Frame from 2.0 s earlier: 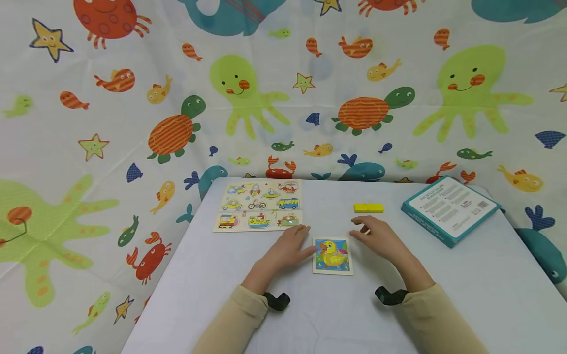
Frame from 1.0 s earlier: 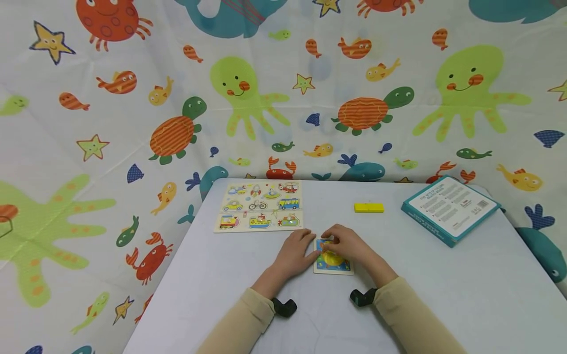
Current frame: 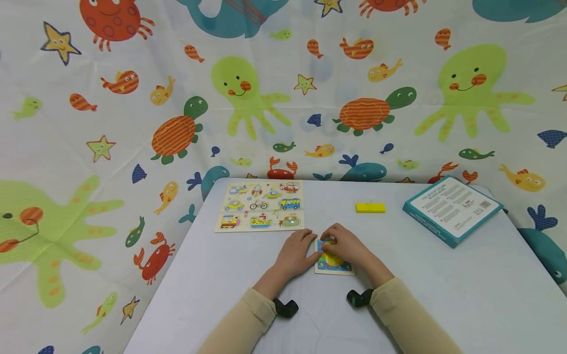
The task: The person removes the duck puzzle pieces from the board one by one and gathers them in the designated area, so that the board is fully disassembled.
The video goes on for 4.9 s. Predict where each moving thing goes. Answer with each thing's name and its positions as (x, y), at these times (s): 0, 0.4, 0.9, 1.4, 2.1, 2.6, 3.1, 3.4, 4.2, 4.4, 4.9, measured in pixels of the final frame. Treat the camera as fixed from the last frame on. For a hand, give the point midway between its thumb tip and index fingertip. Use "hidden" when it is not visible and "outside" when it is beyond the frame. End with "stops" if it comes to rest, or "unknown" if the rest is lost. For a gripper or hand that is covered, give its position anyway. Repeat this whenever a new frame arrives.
blue corner puzzle piece with duck beak: (322, 245) (321, 245) (322, 244) (322, 242) (348, 232) (364, 235) (366, 238) stops
right hand: (316, 245) (317, 243) (319, 241) (320, 239) (348, 229) (363, 230) (364, 234) (365, 234) (360, 231) (351, 230) (326, 239)

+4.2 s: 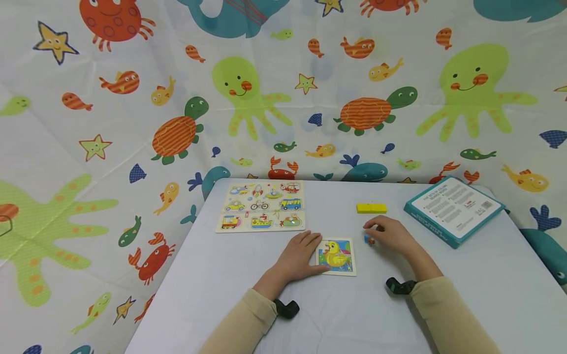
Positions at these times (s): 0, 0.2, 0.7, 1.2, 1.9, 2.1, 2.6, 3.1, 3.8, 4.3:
duck head puzzle piece: (333, 246) (333, 246) (333, 246) (333, 246) (333, 246) (333, 246) (333, 245) (334, 245) (346, 235) (378, 233)
right hand: (362, 231) (352, 231) (327, 240) (323, 245) (324, 247) (325, 246) (326, 241) (326, 241) (342, 230) (372, 228)

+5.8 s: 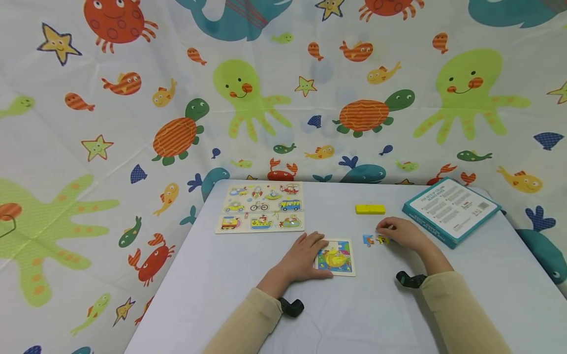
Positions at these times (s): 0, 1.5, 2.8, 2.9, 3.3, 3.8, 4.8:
blue corner puzzle piece: (345, 247) (345, 247) (343, 245) (344, 243) (361, 233) (393, 231) (401, 238)
right hand: (373, 232) (337, 249) (338, 240) (339, 238) (356, 229) (389, 224) (396, 235)

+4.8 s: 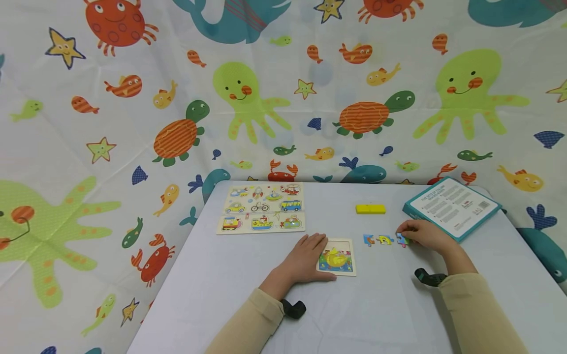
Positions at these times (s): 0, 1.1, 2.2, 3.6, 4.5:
right hand: (396, 235) (393, 232) (346, 237) (320, 254) (321, 252)

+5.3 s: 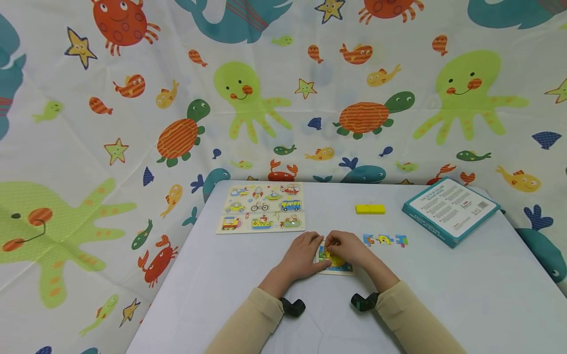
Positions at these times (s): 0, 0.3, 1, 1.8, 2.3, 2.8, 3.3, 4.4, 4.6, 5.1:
blue and yellow edge puzzle piece: (324, 255) (324, 253) (349, 244) (372, 250) (372, 251) (372, 252) (372, 253) hidden hidden hidden
right hand: (322, 249) (322, 248) (347, 239) (368, 246) (370, 249) (369, 250) (369, 248) (338, 241) (333, 243) (327, 247)

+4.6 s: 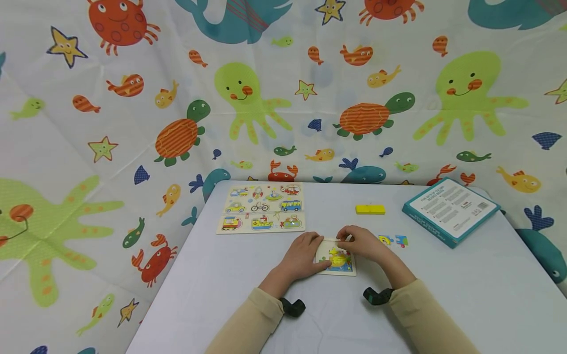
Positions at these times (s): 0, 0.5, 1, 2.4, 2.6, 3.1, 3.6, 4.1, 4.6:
yellow duck body puzzle piece: (336, 257) (336, 257) (336, 257) (336, 254) (336, 253) (338, 252) (353, 247) (377, 250) (389, 255)
right hand: (334, 244) (327, 247) (328, 250) (329, 250) (330, 249) (333, 244) (351, 237) (373, 239) (385, 245)

